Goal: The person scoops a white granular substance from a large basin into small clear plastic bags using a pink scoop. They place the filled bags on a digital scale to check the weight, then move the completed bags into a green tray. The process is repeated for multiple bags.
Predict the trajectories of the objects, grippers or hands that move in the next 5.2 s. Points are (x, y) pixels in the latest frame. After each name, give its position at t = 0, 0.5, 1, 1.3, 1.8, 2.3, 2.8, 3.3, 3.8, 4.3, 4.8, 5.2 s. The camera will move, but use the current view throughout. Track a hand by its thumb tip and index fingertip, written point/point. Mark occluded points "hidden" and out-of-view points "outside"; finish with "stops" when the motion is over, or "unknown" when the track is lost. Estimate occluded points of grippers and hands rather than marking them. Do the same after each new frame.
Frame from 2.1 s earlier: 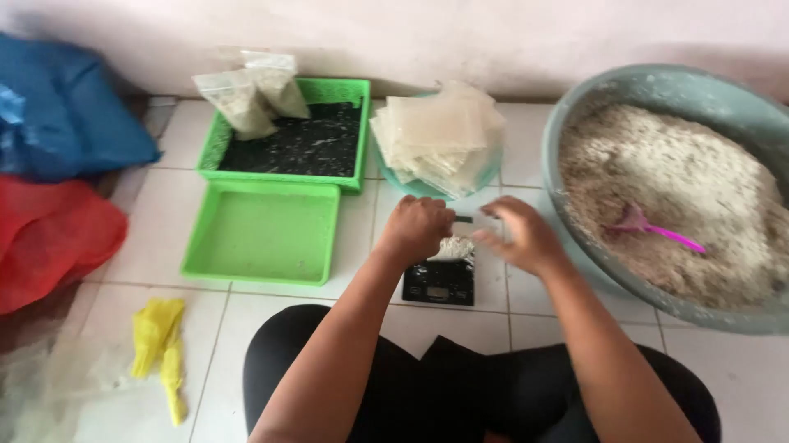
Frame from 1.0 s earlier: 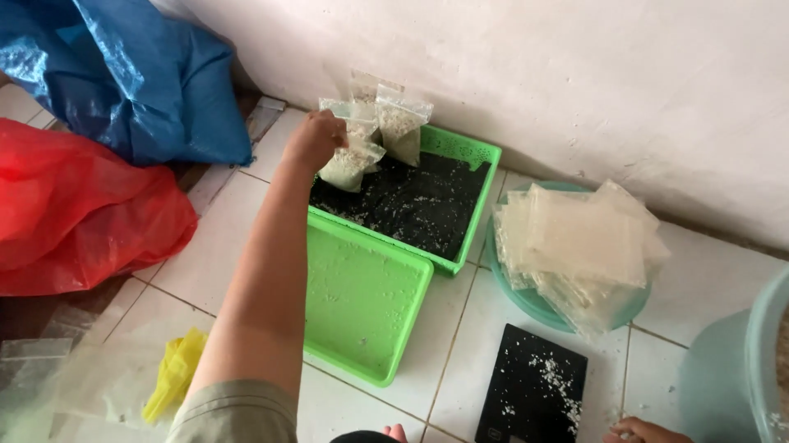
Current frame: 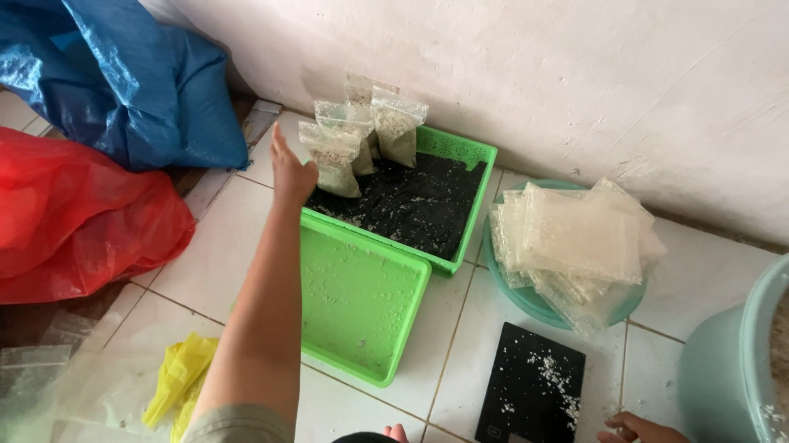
small clear plastic zip bag: (582, 235) (582, 235) (591, 234) (604, 228) (679, 326) (653, 365) (661, 381) (652, 380) (782, 437) outside (748, 437) outside
left hand: (309, 167)/(276, 125) (506, 241)/(512, 203) (560, 269)/(588, 196) (581, 258)/(604, 180) (648, 393)/(610, 288) (639, 428)/(628, 313) outside/(643, 317) (668, 432)/(653, 338) outside outside/(764, 403) outside/(760, 386) outside/(763, 420)

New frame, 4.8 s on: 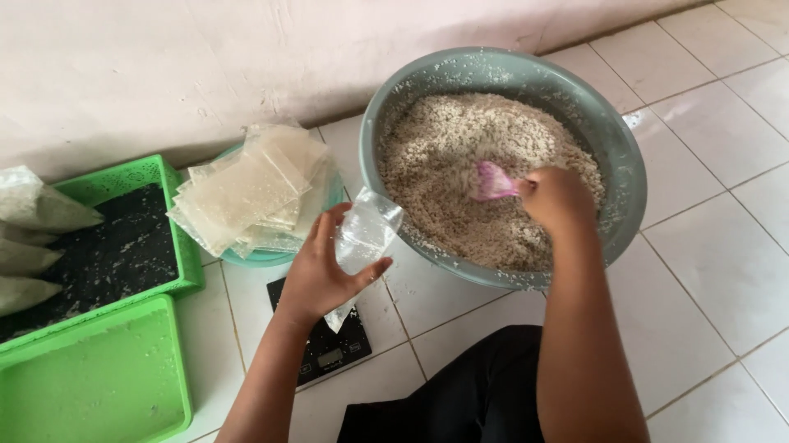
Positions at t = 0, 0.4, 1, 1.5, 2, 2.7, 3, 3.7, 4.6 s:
small clear plastic zip bag: (362, 244) (373, 259) (370, 256) (371, 254) (375, 250) (384, 260) (388, 263) (404, 269) (391, 249)
pink plastic scoop: (503, 185) (538, 137) (528, 177) (497, 207) (496, 210) (493, 203) (461, 219) (430, 254) (424, 218)
left hand: (390, 269)/(351, 207) (391, 289)/(370, 225) (391, 288)/(363, 220) (391, 285)/(365, 219) (396, 276)/(366, 214) (407, 284)/(378, 227) (410, 292)/(382, 231) (418, 305)/(396, 240) (419, 274)/(373, 212)
right hand: (518, 191)/(523, 191) (544, 166)/(550, 157) (543, 198)/(541, 188) (513, 209)/(507, 209) (519, 211)/(524, 221) (521, 208)/(532, 221) (492, 214)/(504, 228) (452, 245)/(474, 257) (466, 225)/(485, 249)

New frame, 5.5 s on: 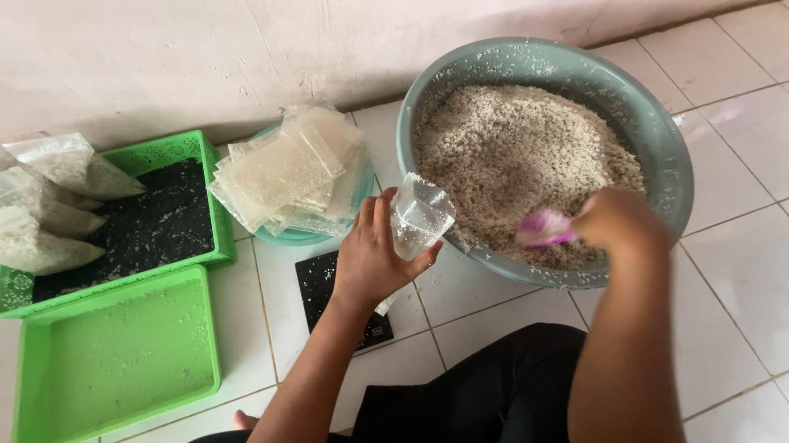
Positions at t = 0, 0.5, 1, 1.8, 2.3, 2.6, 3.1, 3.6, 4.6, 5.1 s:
small clear plastic zip bag: (415, 225) (421, 230) (424, 234) (430, 251) (426, 234) (421, 231) (427, 230) (417, 225) (423, 216) (426, 222)
pink plastic scoop: (551, 228) (503, 219) (517, 200) (481, 219) (443, 214) (479, 188) (498, 198) (550, 214) (550, 214) (499, 197)
left hand: (443, 247)/(397, 194) (444, 256)/(401, 193) (446, 260)/(408, 198) (452, 276)/(420, 217) (448, 256)/(401, 196) (446, 253)/(399, 194) (449, 258)/(408, 192) (445, 247)/(397, 190) (434, 254)/(402, 199) (430, 260)/(405, 204)
right hand: (571, 227)/(572, 237) (513, 218)/(522, 224) (543, 210)/(548, 210) (511, 218)/(521, 229) (476, 228)/(487, 238) (522, 205)/(520, 212) (501, 203)/(509, 205) (451, 217)/(450, 203) (506, 205)/(498, 172) (509, 203)/(515, 206)

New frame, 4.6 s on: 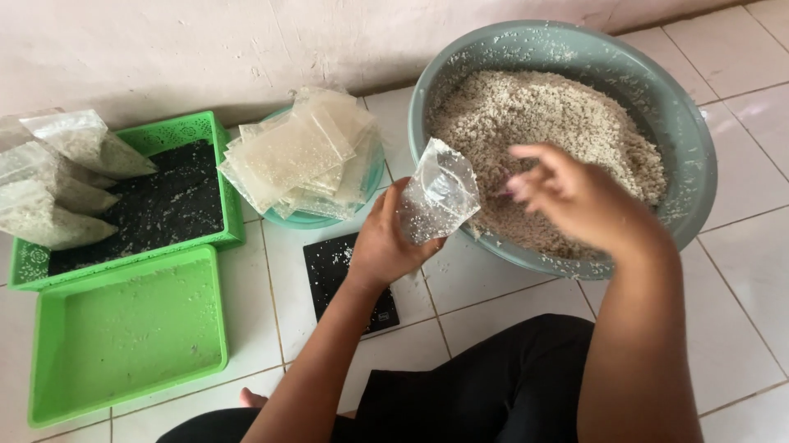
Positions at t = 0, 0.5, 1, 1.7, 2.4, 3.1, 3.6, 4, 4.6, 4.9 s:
small clear plastic zip bag: (433, 201) (436, 207) (442, 218) (440, 226) (440, 220) (436, 209) (442, 218) (445, 224) (442, 221) (435, 210)
pink plastic scoop: (512, 191) (511, 186) (510, 189) (519, 178) (475, 194) (530, 162) (519, 190) (531, 170) (490, 190) (461, 192)
left hand: (443, 240)/(412, 184) (438, 246)/(415, 189) (448, 254)/(424, 200) (447, 259)/(424, 207) (450, 246)/(420, 194) (440, 246)/(414, 186) (444, 252)/(423, 195) (449, 256)/(426, 202) (451, 248)/(422, 197) (443, 241)/(414, 189)
right hand: (519, 191)/(512, 158) (521, 192)/(527, 196) (528, 192)/(532, 192) (558, 182)/(572, 205) (522, 203)/(521, 230) (546, 184)/(547, 180) (549, 200)/(547, 201) (575, 180)/(579, 204) (528, 199)/(532, 219) (505, 211)/(512, 228)

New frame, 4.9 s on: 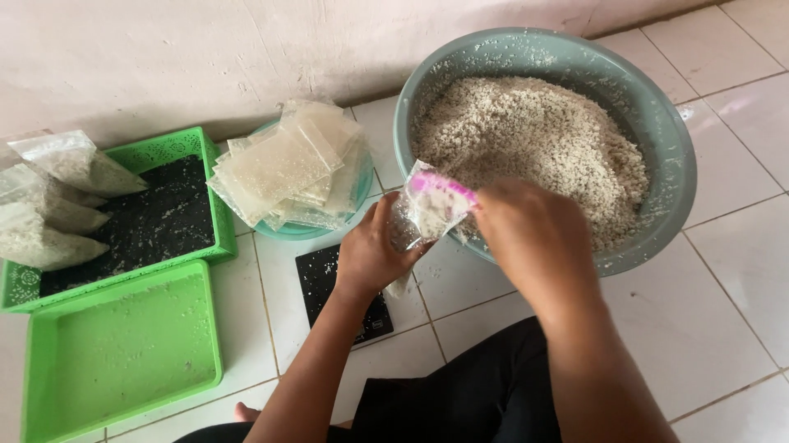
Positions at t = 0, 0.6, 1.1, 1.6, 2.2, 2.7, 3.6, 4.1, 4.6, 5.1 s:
pink plastic scoop: (445, 197) (545, 194) (485, 219) (475, 188) (514, 166) (487, 183) (456, 200) (512, 147) (530, 173) (510, 184)
right hand: (488, 213)/(496, 230) (564, 204)/(568, 204) (507, 216)/(510, 221) (482, 193)/(486, 193) (548, 178)/(553, 184) (526, 188)/(531, 203) (499, 209)/(506, 229) (565, 170)/(552, 175) (545, 197)/(547, 191) (536, 201)/(535, 200)

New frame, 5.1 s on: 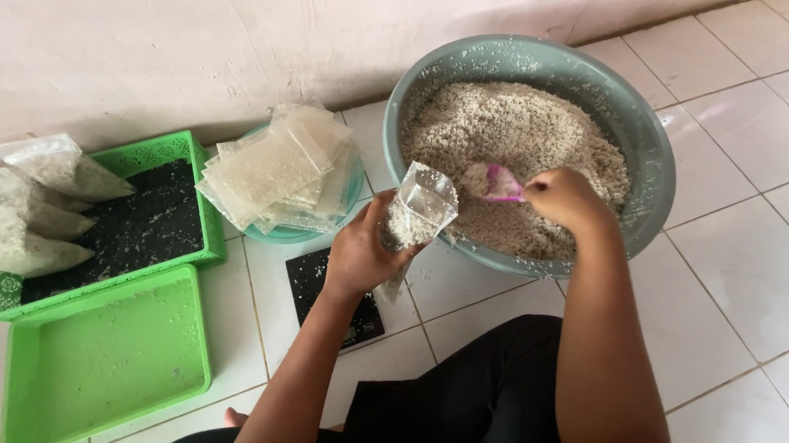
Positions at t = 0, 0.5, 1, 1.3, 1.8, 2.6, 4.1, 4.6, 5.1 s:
small clear plastic zip bag: (415, 215) (420, 216) (418, 211) (428, 209) (466, 190) (433, 177) (245, 312) (277, 284) (330, 291)
pink plastic scoop: (499, 185) (484, 167) (486, 172) (519, 178) (532, 159) (517, 183) (479, 221) stops
left hand: (423, 247)/(396, 191) (429, 248)/(398, 197) (426, 243)/(396, 191) (430, 246)/(407, 188) (467, 226)/(450, 157) (434, 222)/(409, 154) (240, 285)/(225, 283) (248, 281)/(244, 275) (304, 282)/(305, 275)
right hand: (524, 201)/(524, 200) (523, 186)/(521, 197) (531, 192)/(523, 209) (541, 193)/(541, 186) (582, 183)/(573, 176) (549, 191)/(545, 196) (243, 282)/(263, 279) (293, 267)/(297, 266) (346, 264)/(350, 265)

